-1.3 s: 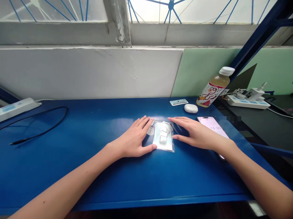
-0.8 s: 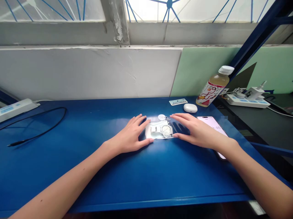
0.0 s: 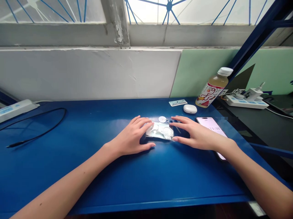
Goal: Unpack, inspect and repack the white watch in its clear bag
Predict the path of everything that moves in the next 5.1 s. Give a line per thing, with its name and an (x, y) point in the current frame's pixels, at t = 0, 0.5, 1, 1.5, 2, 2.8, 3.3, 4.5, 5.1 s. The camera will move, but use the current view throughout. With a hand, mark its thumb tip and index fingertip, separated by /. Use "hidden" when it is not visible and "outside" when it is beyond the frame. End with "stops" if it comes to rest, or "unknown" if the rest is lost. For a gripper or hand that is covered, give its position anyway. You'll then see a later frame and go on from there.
white wristwatch: (163, 131) (164, 129) hidden hidden hidden hidden hidden hidden (173, 131)
left hand: (154, 144)/(156, 126) (150, 130)/(154, 125) (154, 141)/(155, 124) (154, 144)/(151, 124) (154, 144)/(152, 123) (156, 146)/(151, 124) (153, 144)/(152, 124) (157, 143)/(155, 124) (155, 141)/(153, 124)
right hand: (175, 140)/(169, 125) (177, 129)/(169, 128) (174, 129)/(168, 121) (171, 145)/(168, 123) (170, 141)/(168, 122) (175, 133)/(165, 123) (176, 133)/(166, 125) (172, 135)/(169, 132) (180, 135)/(178, 130)

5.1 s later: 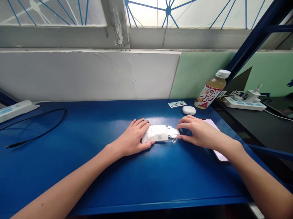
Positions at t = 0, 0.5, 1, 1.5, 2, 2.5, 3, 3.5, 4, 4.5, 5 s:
white wristwatch: (172, 132) (175, 134) (175, 131) (183, 112) (169, 122) (164, 115) (155, 118) (156, 117) stops
left hand: (154, 142)/(152, 125) (154, 143)/(153, 125) (154, 143)/(153, 125) (153, 142)/(152, 124) (153, 133)/(150, 112) (153, 126)/(157, 132) (160, 127)/(169, 134) (161, 128)/(170, 139) (158, 126)/(167, 138) (161, 128)/(164, 130) (160, 127)/(168, 137)
right hand: (179, 136)/(177, 131) (173, 139)/(172, 134) (172, 137)/(170, 134) (195, 111)/(189, 107) (182, 121)/(174, 115) (164, 107)/(164, 107) (154, 100)/(140, 106) (156, 100)/(141, 105) (157, 104)/(139, 107) (156, 98)/(153, 105) (150, 107)/(143, 103)

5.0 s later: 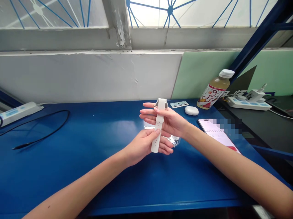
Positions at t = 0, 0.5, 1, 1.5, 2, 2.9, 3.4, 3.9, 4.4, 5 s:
white wristwatch: (160, 117) (165, 108) (156, 110) (161, 115) (159, 116) (182, 127) (180, 128) (174, 132) (171, 133) hidden
left hand: (163, 128)/(171, 138) (170, 164)/(183, 135) (160, 122)/(159, 114) (165, 128)/(169, 133) (163, 126)/(165, 131) (164, 143)/(165, 120) (160, 141)/(157, 116) (157, 140)/(155, 117) (158, 143)/(158, 127) (162, 146)/(161, 128)
right hand: (153, 108)/(145, 105) (171, 93)/(157, 95) (158, 97)/(155, 105) (161, 104)/(150, 100) (156, 104)/(146, 103) (184, 128)/(181, 125) (183, 126)/(179, 126) (180, 135)/(174, 131) (178, 135)/(176, 133) (178, 136)/(170, 121)

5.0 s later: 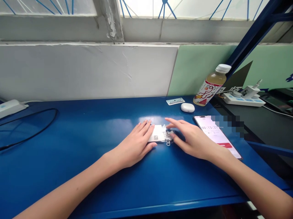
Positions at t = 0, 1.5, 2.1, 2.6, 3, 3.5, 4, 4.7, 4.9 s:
white wristwatch: hidden hidden hidden hidden (167, 129) (165, 135) (164, 136) (167, 137) (167, 138)
clear plastic bag with white card: (156, 133) (153, 135) (156, 134) (160, 128) (164, 135) (165, 141) (163, 143) (167, 144) (167, 144)
left hand: (157, 145)/(156, 127) (157, 147)/(159, 129) (154, 142)/(159, 128) (152, 140)/(160, 126) (156, 138)/(158, 130) (161, 136)/(161, 136) (158, 137)/(157, 135) (151, 134)/(151, 132) (152, 134)/(151, 124)
right hand: (173, 135)/(166, 119) (165, 140)/(160, 138) (174, 129)/(163, 124) (176, 127)/(172, 125) (175, 122)/(173, 125) (172, 125)/(170, 129) (172, 127)/(169, 129) (168, 145)/(164, 125) (171, 157)/(164, 123)

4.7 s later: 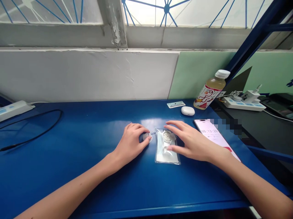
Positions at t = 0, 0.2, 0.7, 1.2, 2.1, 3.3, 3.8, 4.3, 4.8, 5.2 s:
white wristwatch: (167, 140) (167, 141) (160, 138) (160, 138) (158, 138) (160, 136) (160, 136) (162, 134) hidden hidden
clear plastic bag with white card: (167, 147) (167, 147) (161, 143) (161, 143) (155, 137) (156, 136) (156, 136) (159, 135) (157, 140) (158, 137)
left hand: (151, 136)/(151, 135) (153, 137)/(151, 127) (157, 158)/(157, 127) (159, 161)/(158, 127) (151, 146)/(150, 127) (153, 148)/(148, 127) (152, 150)/(148, 127) (151, 143)/(150, 129) (152, 143)/(153, 122) (152, 151)/(153, 128)
right hand: (168, 148)/(164, 128) (170, 160)/(164, 126) (168, 161)/(162, 126) (169, 161)/(163, 126) (170, 141)/(165, 128) (172, 146)/(165, 124) (173, 147)/(166, 125) (173, 141)/(164, 129) (169, 132)/(168, 128) (175, 129)/(173, 124)

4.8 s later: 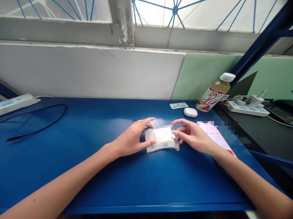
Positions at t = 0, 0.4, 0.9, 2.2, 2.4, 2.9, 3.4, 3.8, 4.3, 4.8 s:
left hand: (155, 141)/(157, 121) (155, 149)/(156, 126) (153, 145)/(152, 126) (150, 147)/(149, 124) (151, 146)/(150, 123) (156, 142)/(157, 127) (156, 143)/(157, 128) (151, 141)/(154, 128) (156, 144)/(155, 126) (157, 142)/(156, 127)
right hand: (173, 131)/(172, 127) (178, 129)/(176, 124) (172, 148)/(168, 128) (171, 145)/(170, 123) (171, 145)/(170, 124) (168, 140)/(166, 125) (177, 134)/(163, 126) (177, 134)/(170, 133) (171, 141)/(165, 131) (173, 138)/(170, 135)

